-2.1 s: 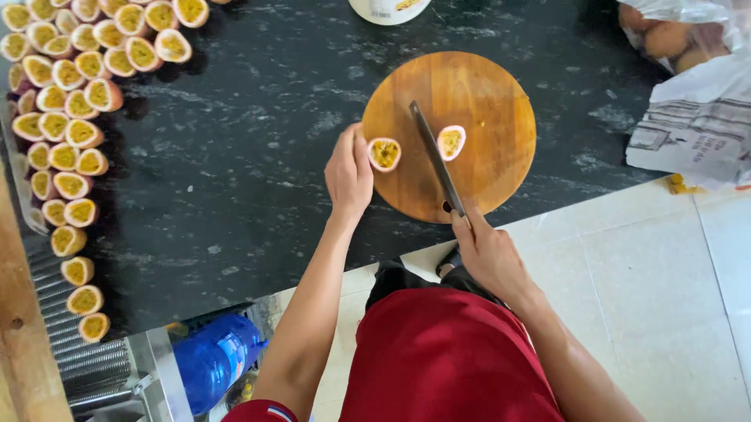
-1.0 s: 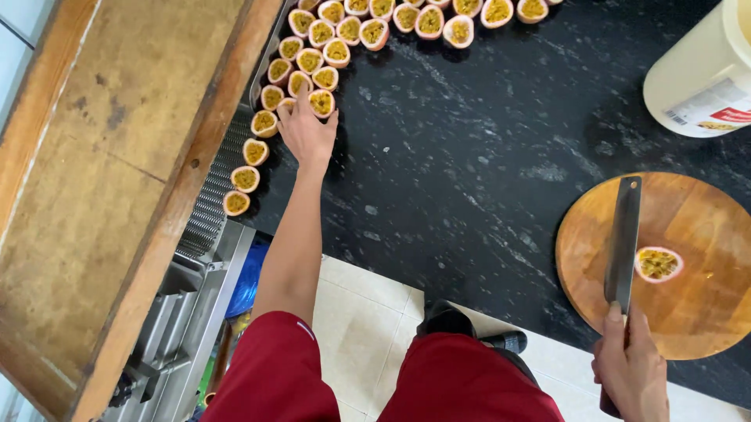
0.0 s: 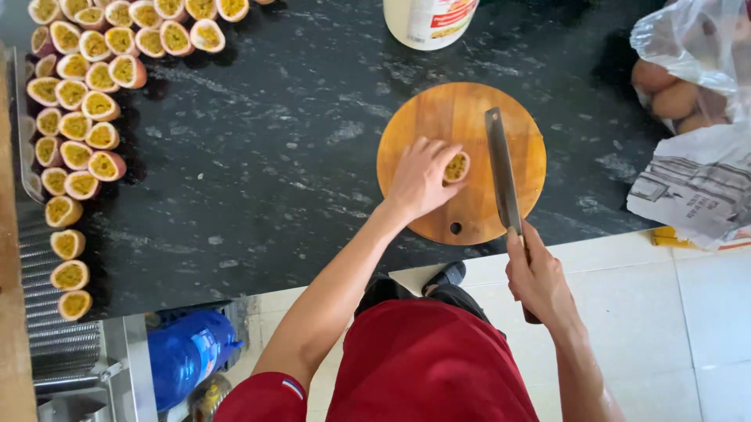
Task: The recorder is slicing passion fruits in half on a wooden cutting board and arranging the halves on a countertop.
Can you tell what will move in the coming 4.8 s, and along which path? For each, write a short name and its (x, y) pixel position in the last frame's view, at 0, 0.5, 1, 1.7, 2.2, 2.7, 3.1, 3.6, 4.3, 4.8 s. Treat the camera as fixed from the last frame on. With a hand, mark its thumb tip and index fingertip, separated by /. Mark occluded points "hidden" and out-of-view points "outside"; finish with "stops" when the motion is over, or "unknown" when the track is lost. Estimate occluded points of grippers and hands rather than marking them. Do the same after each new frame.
cleaver knife: (503, 176) (452, 202) (464, 213) (483, 192) (478, 189) (469, 193) (469, 194) (464, 188) (533, 227) (487, 205)
passion fruit half: (455, 168) (284, 128) (168, 175) (81, 199) (59, 206) (71, 193) (69, 192) hidden hidden hidden
left hand: (464, 184)/(459, 147) (304, 133)/(268, 105) (189, 169)/(160, 160) (105, 198)/(45, 193) (101, 203)/(30, 195) (91, 200)/(72, 216) (92, 196)/(71, 212) (180, 156)/(169, 167) (699, 68)/(712, 56) outside
right hand: (514, 236)/(511, 223) (481, 252)/(474, 245) (505, 267)/(497, 258) (508, 242)/(502, 238) (504, 243)/(497, 241) (496, 245)/(488, 240) (495, 247)/(490, 242) (493, 250)/(483, 240) (539, 242)/(528, 225) (502, 238)/(494, 233)

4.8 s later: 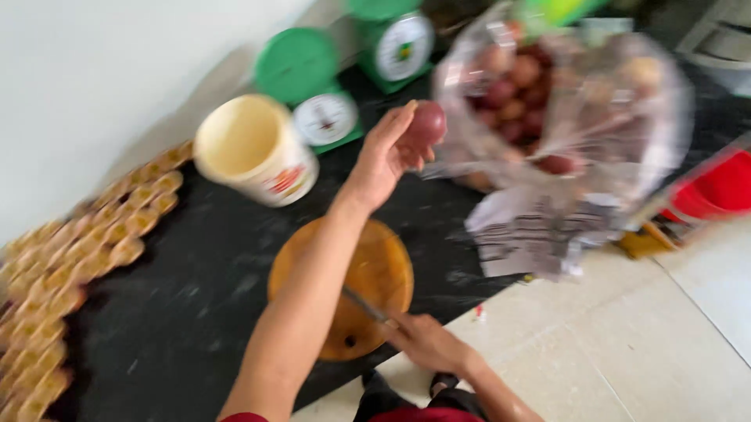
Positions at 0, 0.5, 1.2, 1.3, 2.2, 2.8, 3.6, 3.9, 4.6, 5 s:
cleaver knife: (365, 305) (336, 293) (296, 300) (293, 303) (323, 320) (311, 312) (325, 314) (320, 323) (313, 322) (360, 289)
passion fruit: (427, 123) (289, 301) (309, 309) (310, 310) (314, 306) (309, 302) (262, 336) (117, 413) outside outside
left hand: (410, 118)/(426, 121) (289, 289)/(287, 298) (301, 295)/(304, 302) (301, 294)/(304, 301) (308, 294)/(316, 301) (303, 293)/(305, 298) (281, 339)/(256, 312) (145, 397)/(114, 403) outside (287, 333)/(257, 308)
right hand: (385, 330)/(387, 325) (364, 343)/(371, 325) (322, 352)/(326, 329) (317, 352)/(322, 328) (348, 381)/(353, 349) (333, 356)/(334, 340) (351, 364)/(359, 348) (348, 372)/(362, 371) (340, 371)/(355, 368) (381, 348)/(390, 338)

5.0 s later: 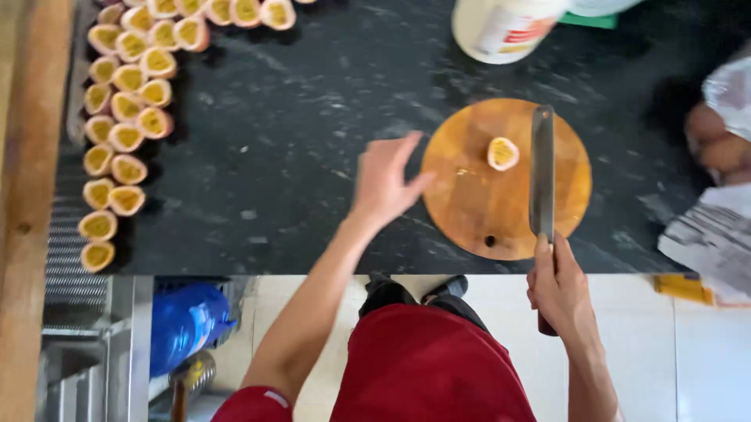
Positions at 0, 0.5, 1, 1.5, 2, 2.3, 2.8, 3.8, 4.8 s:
cleaver knife: (542, 176) (511, 195) (476, 208) (544, 183) (506, 165) (507, 167) (508, 173) (556, 153) (522, 168)
passion fruit half: (502, 154) (466, 130) (366, 136) (197, 182) (93, 227) (93, 220) hidden hidden (149, 231)
passion fruit: hidden hidden hidden hidden hidden hidden hidden outside (459, 125)
left hand: (431, 176)/(418, 134) (471, 142)/(469, 92) (376, 143)/(361, 119) (212, 183)/(178, 166) (123, 211)/(61, 205) (128, 209)/(76, 203) (353, 115)/(339, 90) outside (475, 98)/(449, 117)
right hand: (541, 241)/(535, 237) (527, 252)/(513, 247) (505, 260)/(497, 251) (554, 248)/(543, 259) (521, 227)/(513, 235) (521, 225)/(517, 238) (524, 239)/(517, 245) (568, 241)/(559, 230) (529, 232)/(527, 216)

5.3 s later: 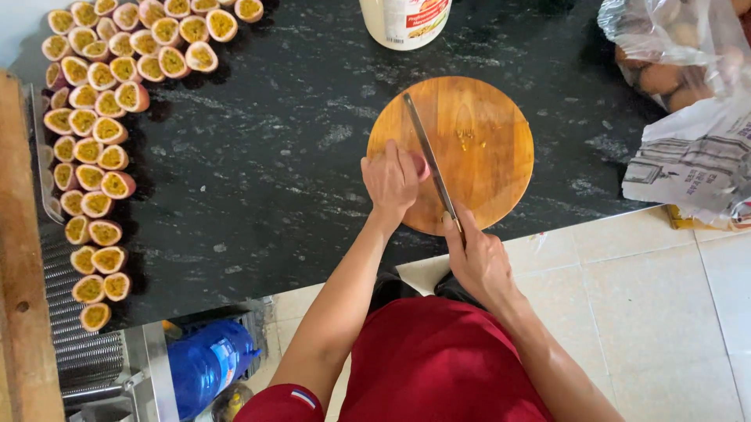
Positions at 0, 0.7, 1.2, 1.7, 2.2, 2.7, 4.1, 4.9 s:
cleaver knife: (429, 158) (421, 155) (418, 155) (433, 182) (437, 173) (426, 163) (435, 171) (505, 169)
passion fruit: (417, 166) (422, 164) (418, 162) (394, 164) (378, 175) (393, 156) (165, 100) (165, 92)
left hand: (404, 148)/(403, 155) (409, 150)/(405, 159) (410, 149)/(408, 159) (367, 148)/(363, 153) (392, 190)/(380, 146) (407, 177)/(394, 136) (185, 109)/(144, 95) (458, 193)/(453, 144)
right hand: (448, 222)/(453, 200) (440, 218)/(447, 199) (433, 211)/(437, 202) (449, 243)/(452, 219) (455, 235)/(457, 220) (450, 227)/(453, 211) (453, 232)/(451, 249) (514, 232)/(509, 224)

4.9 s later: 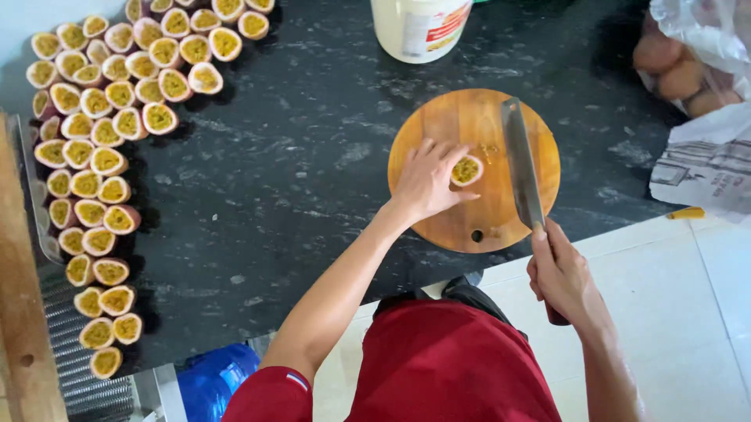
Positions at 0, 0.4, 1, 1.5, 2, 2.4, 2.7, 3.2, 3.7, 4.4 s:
cleaver knife: (522, 166) (460, 204) (519, 191) (512, 189) (515, 176) (525, 189) (545, 199) (539, 204) (491, 191) (469, 165)
passion fruit half: (466, 170) (387, 115) (217, 123) (200, 101) (189, 106) stops
passion fruit: hidden hidden hidden hidden hidden hidden hidden hidden (737, 5) (446, 168)
left hand: (474, 194)/(466, 144) (403, 135)/(378, 87) (242, 128)/(183, 98) (223, 109)/(175, 75) (468, 66)/(467, 27) outside (670, 18)/(677, 10) (647, 16)/(644, 11) (684, 11)/outside (432, 151)/(424, 160)
right hand: (538, 231)/(529, 222) (502, 251)/(497, 249) (534, 252)/(526, 249) (527, 245)/(519, 247) (537, 229)/(531, 219) (544, 228)/(535, 216) (562, 229)/(547, 209) (556, 232)/(542, 215) (511, 235)/(506, 222) (488, 231)/(490, 209)

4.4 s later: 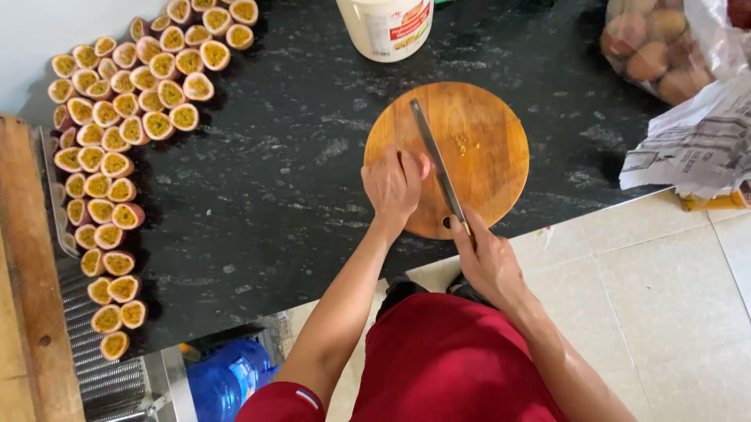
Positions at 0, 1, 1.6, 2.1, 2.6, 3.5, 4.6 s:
cleaver knife: (439, 164) (427, 197) (414, 165) (434, 196) (444, 197) (486, 184) (495, 187)
passion fruit: (417, 166) (408, 164) (404, 160) (374, 183) (291, 158) (224, 75) (224, 75)
passion fruit half: hidden hidden (423, 165) (423, 165) (423, 165) (423, 165) (296, 119)
left hand: (407, 153)/(402, 161) (402, 154)/(402, 164) (399, 152)/(399, 159) (381, 174)/(372, 156) (323, 161)/(300, 136) (306, 75)/(283, 58) (316, 133)/(286, 92)
right hand: (457, 226)/(462, 206) (443, 253)/(450, 226) (433, 220)/(439, 211) (457, 255)/(461, 223) (463, 259)/(465, 234) (495, 246)/(502, 233) (525, 242)/(519, 247)

